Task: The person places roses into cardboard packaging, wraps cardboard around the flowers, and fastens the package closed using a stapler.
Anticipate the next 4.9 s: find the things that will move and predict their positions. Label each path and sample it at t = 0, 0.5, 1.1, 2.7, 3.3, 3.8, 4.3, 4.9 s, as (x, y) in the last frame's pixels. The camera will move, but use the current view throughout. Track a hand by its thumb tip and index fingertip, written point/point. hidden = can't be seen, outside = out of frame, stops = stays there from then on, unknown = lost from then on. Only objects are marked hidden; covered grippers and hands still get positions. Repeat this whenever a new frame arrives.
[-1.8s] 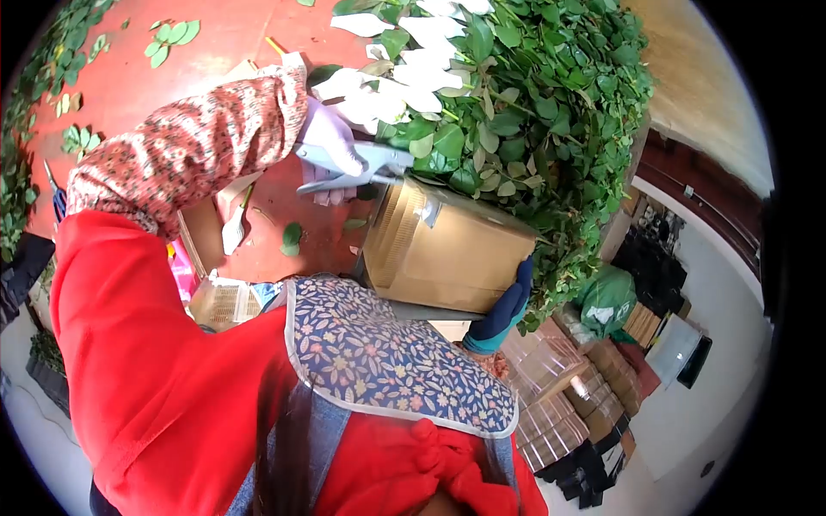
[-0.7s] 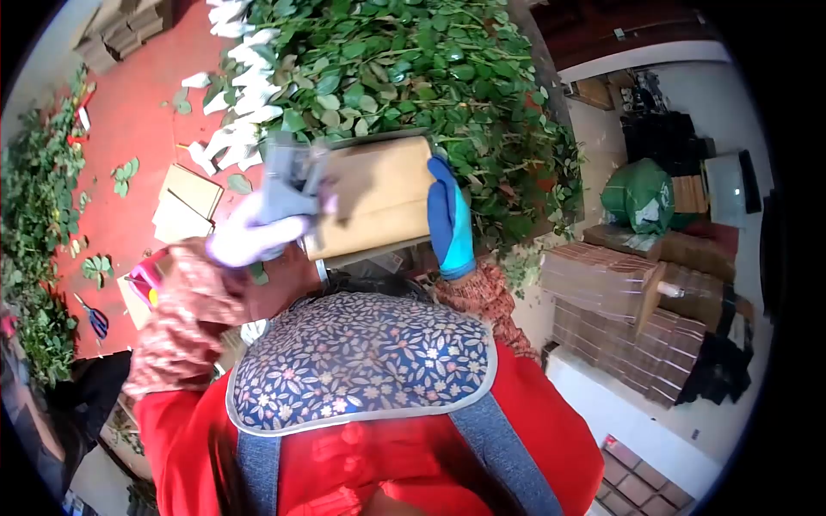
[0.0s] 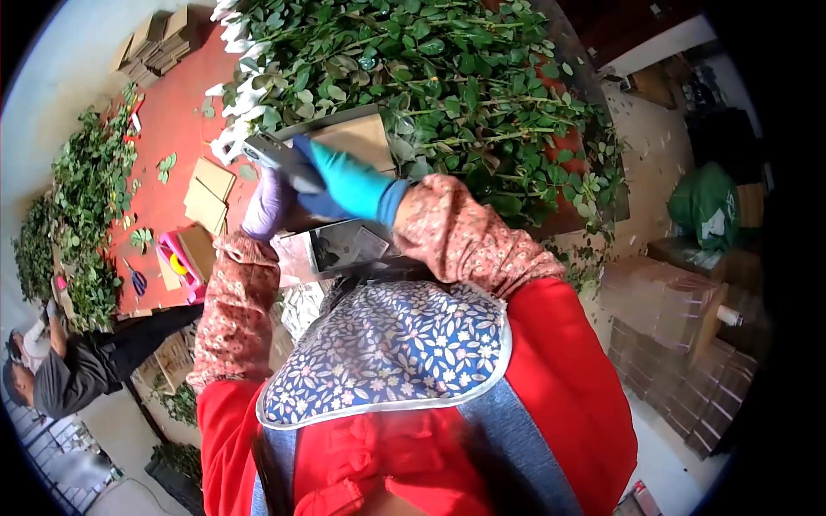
silver plier stapler: (284, 163) (492, 190) (464, 189) (354, 261) (267, 277) (277, 254) (286, 255) (227, 259)
left hand: (272, 172)/(304, 147) (354, 210)/(344, 127) (370, 191)/(372, 146) (333, 274)/(388, 219) (267, 278)/(272, 241) (293, 252)/(287, 230) (303, 253)/(290, 221) (228, 253)/(232, 245)
right hand: (300, 189)/(293, 149) (493, 222)/(467, 181) (453, 224)/(449, 193) (426, 124)/(411, 112) (461, 136)/(445, 144) (396, 163)/(374, 165) (387, 105)/(362, 93) (410, 186)/(386, 177)

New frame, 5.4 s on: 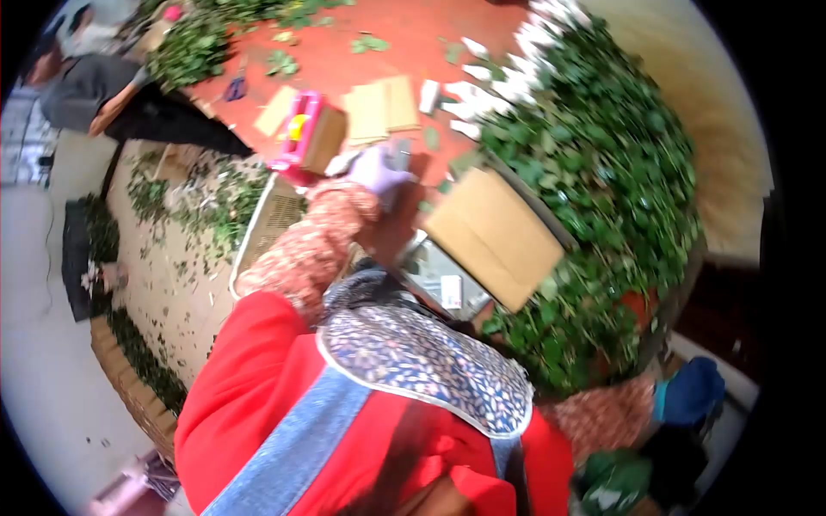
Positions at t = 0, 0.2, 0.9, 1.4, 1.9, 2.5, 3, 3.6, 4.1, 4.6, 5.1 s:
strip of clear tape: hidden hidden hidden hidden (315, 274) (449, 288) (543, 295) (528, 302) hidden hidden hidden
left hand: (410, 177)/(390, 161) (395, 159)/(380, 145) (242, 268)/(246, 275) (278, 272)/(281, 278) (314, 302)/(317, 308) (547, 324)/(539, 325) (525, 331)/(520, 337) (504, 333)/(503, 338) (509, 286)/(503, 290) (505, 309)/(498, 303) (393, 213)/(396, 203)
right hand: (708, 404)/(716, 397) (640, 362)/(628, 349) (302, 226)/(298, 223) (296, 186)/(307, 191) (340, 227)/(322, 234) (563, 234)/(557, 226) (579, 232)/(575, 227) (537, 326)/(535, 314) (519, 342)/(520, 330) (507, 362)/(507, 345) (497, 314)/(494, 293)

